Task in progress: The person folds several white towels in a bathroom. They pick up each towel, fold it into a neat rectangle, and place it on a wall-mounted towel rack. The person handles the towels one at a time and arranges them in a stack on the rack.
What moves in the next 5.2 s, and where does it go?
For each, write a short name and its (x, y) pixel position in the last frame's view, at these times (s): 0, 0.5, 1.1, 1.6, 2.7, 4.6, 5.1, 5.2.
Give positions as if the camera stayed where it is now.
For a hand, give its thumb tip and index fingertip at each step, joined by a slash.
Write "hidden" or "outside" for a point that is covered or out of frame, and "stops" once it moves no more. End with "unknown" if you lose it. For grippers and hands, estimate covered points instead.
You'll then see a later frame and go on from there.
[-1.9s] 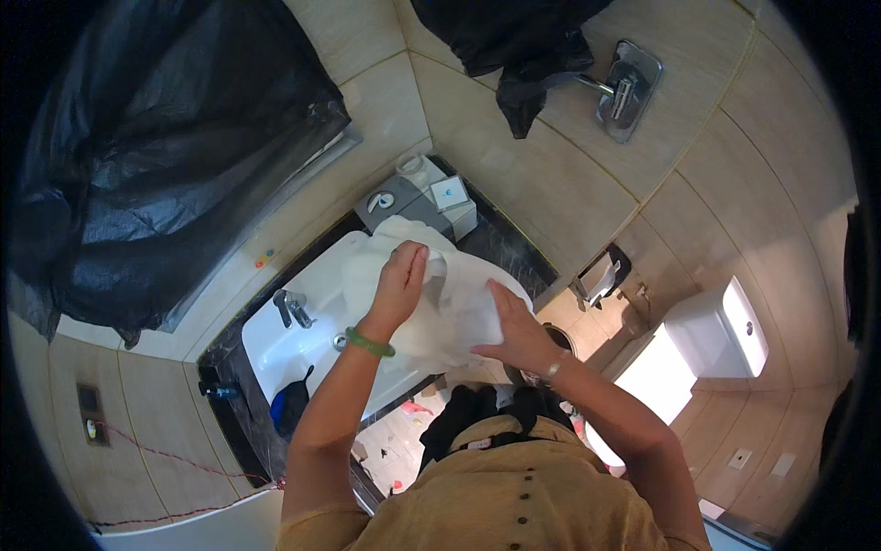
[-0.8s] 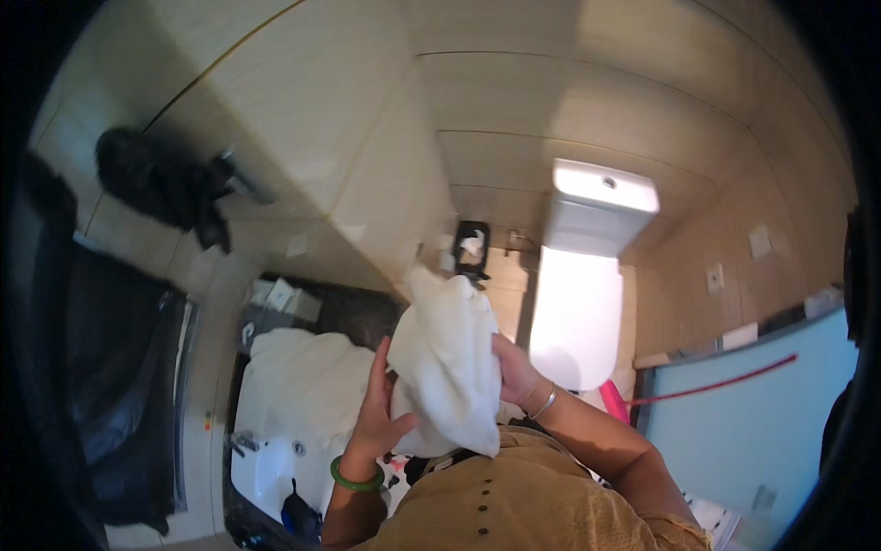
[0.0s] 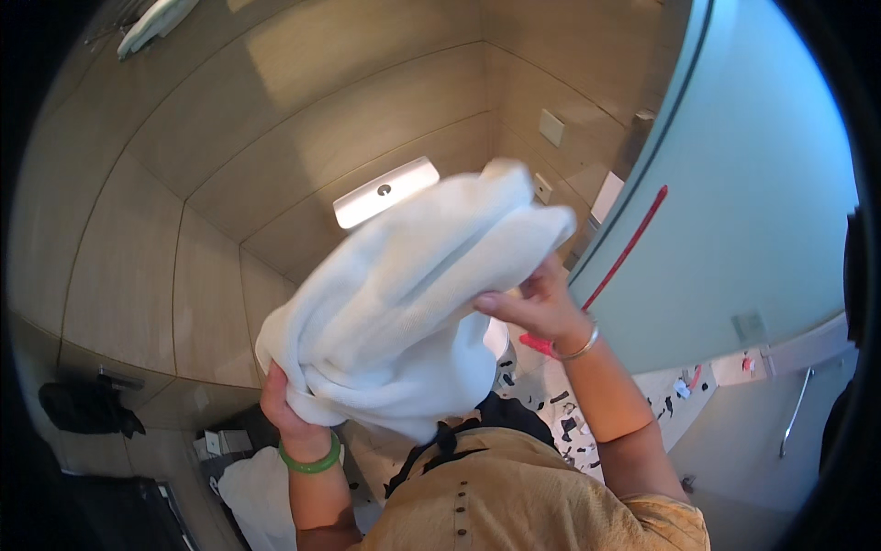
large white towel: (402, 303) (412, 353) (490, 315) (486, 308) (467, 342) (483, 405) (397, 417) (403, 421)
left hand: (262, 371)/(291, 324) (307, 305)/(342, 280) (362, 318)/(362, 307) (334, 279)/(343, 276) (437, 305)/(445, 297) (335, 277)/(392, 270) (358, 322)/(372, 282) (344, 288)/(361, 242)
right hand: (488, 286)/(483, 245) (512, 349)/(491, 318) (627, 268)/(620, 272) (627, 249)/(621, 263) (492, 412)/(493, 391) (650, 195)/(629, 230) (375, 237)/(394, 305) (366, 256)/(384, 314)

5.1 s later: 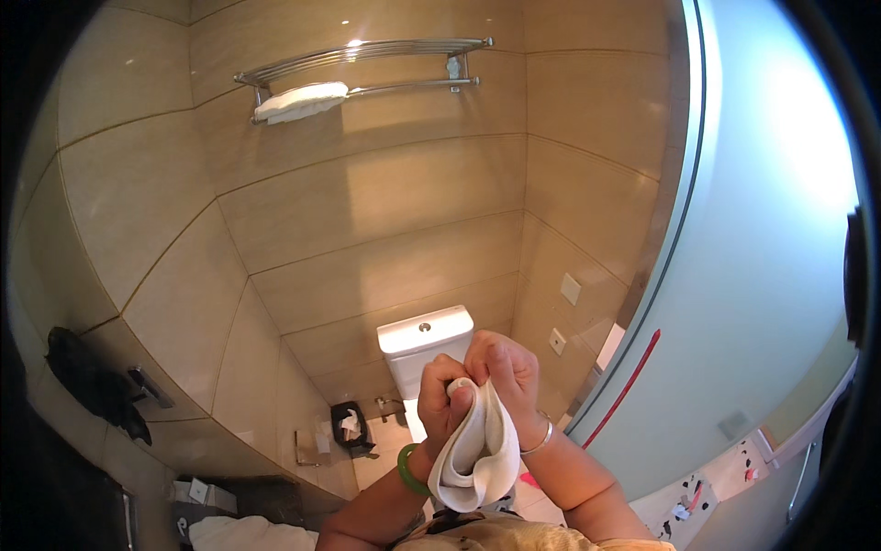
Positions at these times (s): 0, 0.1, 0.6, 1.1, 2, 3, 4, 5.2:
large white towel: (475, 452) (476, 458) (452, 435) (448, 405) (447, 436) (437, 455) (401, 437) (546, 387)
left hand: (463, 392)/(466, 375) (453, 374)/(455, 354) (416, 373)/(453, 390) (391, 363)/(418, 384) (408, 391)/(426, 411) (396, 423)/(410, 440) (340, 417)/(356, 410) (527, 425)/(521, 419)
right hand: (494, 343)/(484, 385) (488, 351)/(478, 390) (477, 443)/(478, 414) (502, 460)/(511, 442) (475, 500)/(471, 484) (466, 481)/(464, 466) (431, 459)/(428, 453) (557, 372)/(531, 373)

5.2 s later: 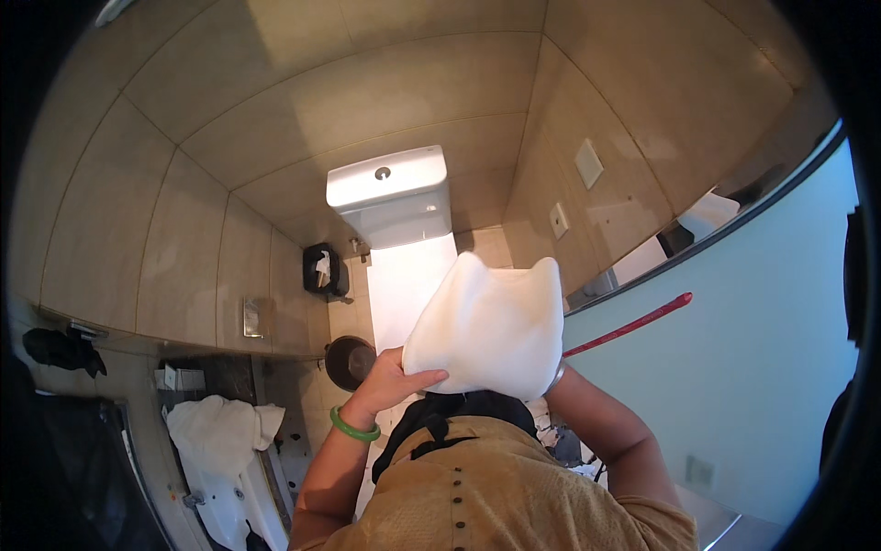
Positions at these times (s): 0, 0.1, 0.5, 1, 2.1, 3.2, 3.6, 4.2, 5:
large white towel: (489, 328) (476, 347) (410, 393) (344, 355) (319, 277) (343, 237) outside hidden hidden
left hand: (442, 377)/(442, 358) (435, 374)/(434, 356) (377, 407)/(342, 358) (321, 378)/(286, 349) (273, 261)/(288, 242) (299, 230)/(328, 198) unknown
right hand: (509, 313)/(474, 297) (503, 329)/(472, 322) (466, 425)/(484, 364) (437, 381)/(477, 324) (371, 268)/(371, 238) (398, 207)/(379, 213) outside unknown

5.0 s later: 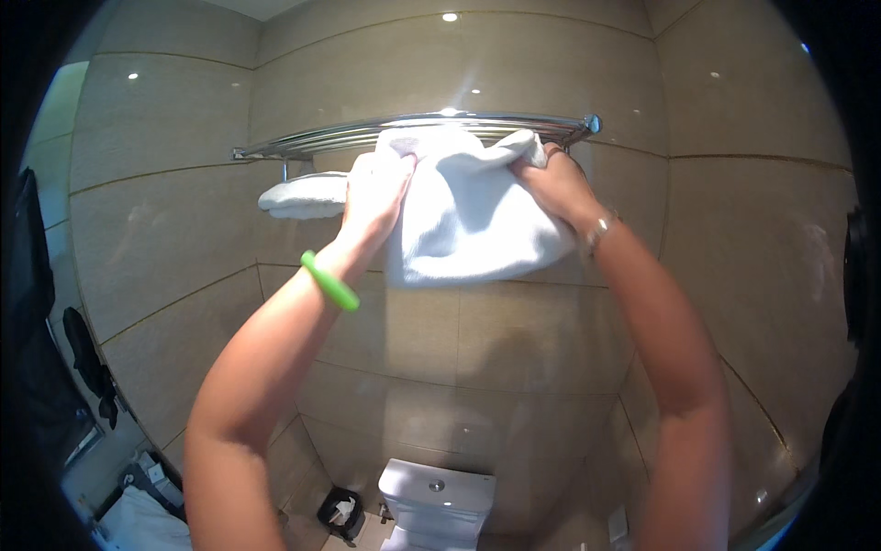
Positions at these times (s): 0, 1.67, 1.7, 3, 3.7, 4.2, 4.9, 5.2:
large white towel: (471, 207) (410, 73) (410, 73) (410, 73) (410, 73) (410, 73) hidden hidden
white terry towel: (142, 525) (142, 525) (142, 525) (100, 480) hidden (109, 452) outside outside
left hand: (414, 162)/(397, 162) (349, 497)/(356, 482) (335, 506)/(341, 491) (95, 442)/(94, 435) (92, 436)/(91, 427) (144, 433)/(147, 425) (192, 486)/(205, 491) outside
right hand: (521, 162)/(530, 155) (440, 440)/(436, 441) (443, 472)/(441, 473) outside (169, 548)/(167, 526) outside/(356, 534) outside outside

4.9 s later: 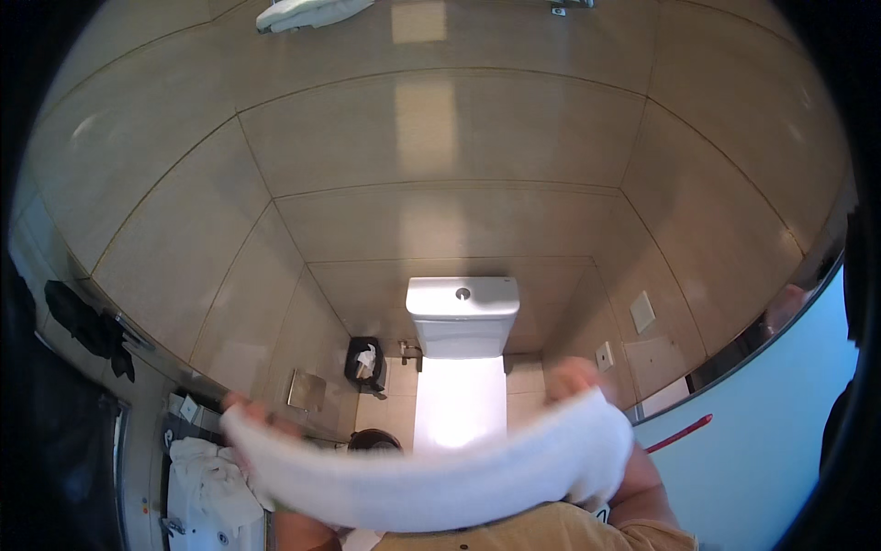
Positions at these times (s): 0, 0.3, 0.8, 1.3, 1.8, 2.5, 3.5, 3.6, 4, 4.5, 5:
white terry towel: (434, 482) (454, 463) (429, 422) (490, 389) (474, 380) (473, 416) (447, 399) (447, 398) (417, 405) (422, 381) (427, 419)
left hand: (242, 416)/(256, 412) (362, 455)/(386, 452) (302, 443)/(335, 425) (383, 415)/(379, 405) (462, 422)/(461, 410) (459, 439)/(472, 425) (443, 412)/(458, 391) (446, 410)/(458, 392) (315, 379)/(331, 372) (308, 385)/(312, 374) (291, 481)/(273, 471)
right hand: (570, 410)/(563, 416) (483, 424)/(473, 432) (541, 380)/(516, 387) (487, 370)/(471, 367) (460, 396)/(456, 394) (486, 398)/(480, 394) (457, 413)/(458, 403) (454, 413)/(456, 402) (495, 439)/(508, 425) (524, 378)/(522, 360) (581, 363)/(598, 347)

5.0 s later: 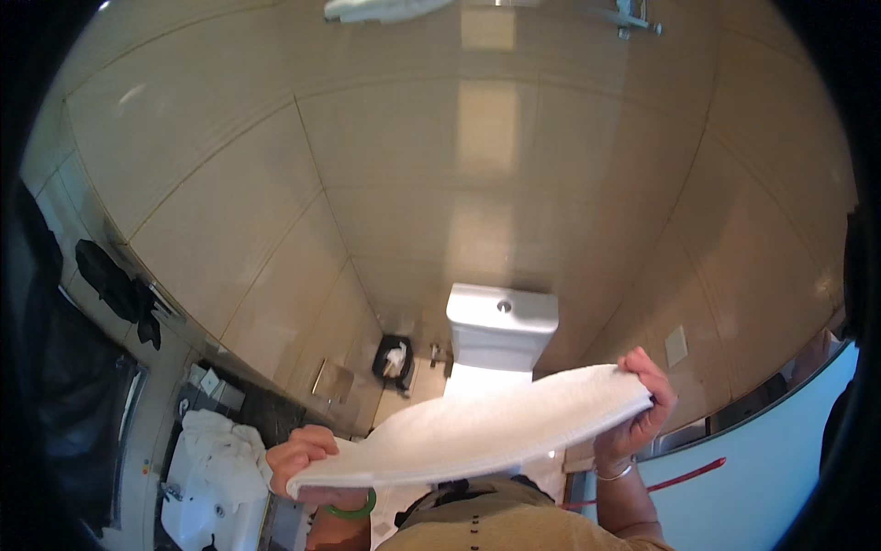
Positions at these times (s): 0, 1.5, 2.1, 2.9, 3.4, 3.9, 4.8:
white terry towel: (475, 430) (501, 350) (484, 378) (481, 391) (482, 378) (485, 413) (504, 398)
left hand: (318, 472)/(300, 459) (532, 406)/(515, 360) (431, 333)/(475, 326) (451, 387)/(458, 379) (449, 385)/(447, 360) (447, 398)/(452, 380) (461, 427)/(454, 381)
right hand: (622, 392)/(640, 378) (502, 254)/(545, 258) (553, 316)/(501, 328) (521, 378)/(510, 369) (512, 400)/(537, 342) (525, 425)/(519, 399) (533, 365)/(522, 357)

